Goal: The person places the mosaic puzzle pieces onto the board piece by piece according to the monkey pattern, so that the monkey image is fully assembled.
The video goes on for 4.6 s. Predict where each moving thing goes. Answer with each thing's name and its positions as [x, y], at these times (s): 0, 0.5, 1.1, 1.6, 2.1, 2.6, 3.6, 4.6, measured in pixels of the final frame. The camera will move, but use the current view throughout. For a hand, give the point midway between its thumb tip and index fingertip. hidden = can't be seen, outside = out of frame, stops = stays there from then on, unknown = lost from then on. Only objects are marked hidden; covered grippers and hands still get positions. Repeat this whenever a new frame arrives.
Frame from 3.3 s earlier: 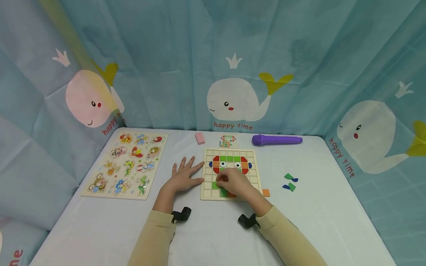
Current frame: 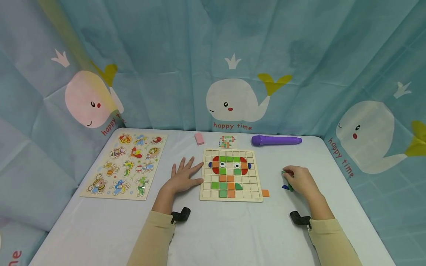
green quarter-circle tile: [284, 173] [281, 170] [264, 165] [245, 173] [232, 173] [222, 175] [215, 179] [215, 178]
right hand: [281, 173] [277, 167] [259, 164] [243, 172] [229, 172] [219, 173] [210, 178] [231, 176]

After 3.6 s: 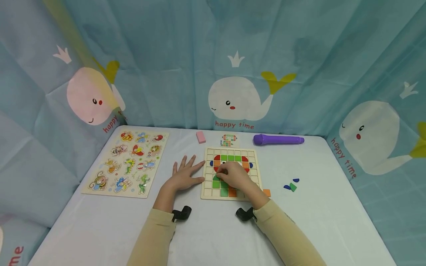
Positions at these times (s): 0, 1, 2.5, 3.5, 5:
orange square tile: [267, 193] hidden [268, 192] [254, 179] [219, 188]
right hand: [212, 177] [233, 175] [265, 194] [248, 181] [215, 189]

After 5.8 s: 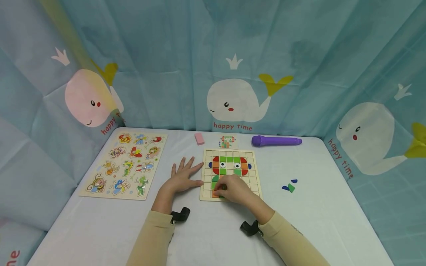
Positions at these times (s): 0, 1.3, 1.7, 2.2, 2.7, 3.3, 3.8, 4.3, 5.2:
green quarter-circle tile: [292, 188] [292, 188] [291, 188] [291, 187] [291, 187] [290, 187] [287, 184] [271, 179] [244, 177]
right hand: [209, 195] [235, 188] [255, 184] [275, 185] [290, 189] [289, 192] [287, 188] [271, 180] [243, 178]

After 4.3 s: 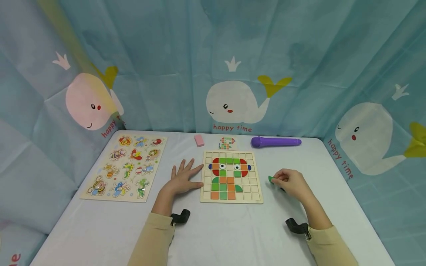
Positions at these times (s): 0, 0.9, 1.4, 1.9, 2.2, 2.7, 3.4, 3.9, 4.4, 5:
green quarter-circle tile: [271, 180] [244, 178] [233, 180] [220, 184] [211, 188] [207, 192] stops
right hand: [271, 181] [243, 179] [232, 182] [218, 186] [209, 189] [203, 192] [201, 197] [209, 191] [230, 182] [256, 180]

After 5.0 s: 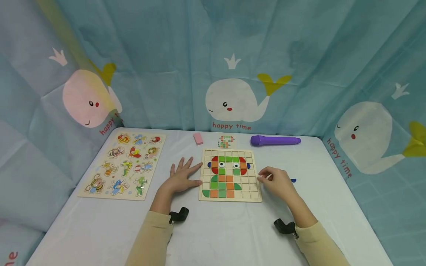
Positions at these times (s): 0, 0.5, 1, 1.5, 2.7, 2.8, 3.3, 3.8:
blue semicircle tile: hidden hidden [281, 185] [275, 183] [242, 179] [239, 179] [225, 181] [212, 183]
right hand: [255, 178] [272, 182] [276, 188] [273, 186] [238, 179] [236, 179] [222, 179] [208, 182]

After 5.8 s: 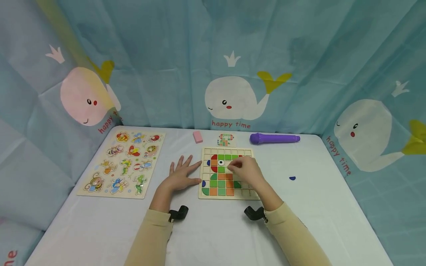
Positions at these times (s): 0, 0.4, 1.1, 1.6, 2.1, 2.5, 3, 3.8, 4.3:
blue semicircle tile: [292, 178] [292, 178] hidden hidden hidden [291, 177] [287, 175] [259, 169] [243, 167]
right hand: [224, 168] [240, 166] [266, 170] [286, 176] [288, 179] [290, 177] [285, 176] [257, 169] [240, 168]

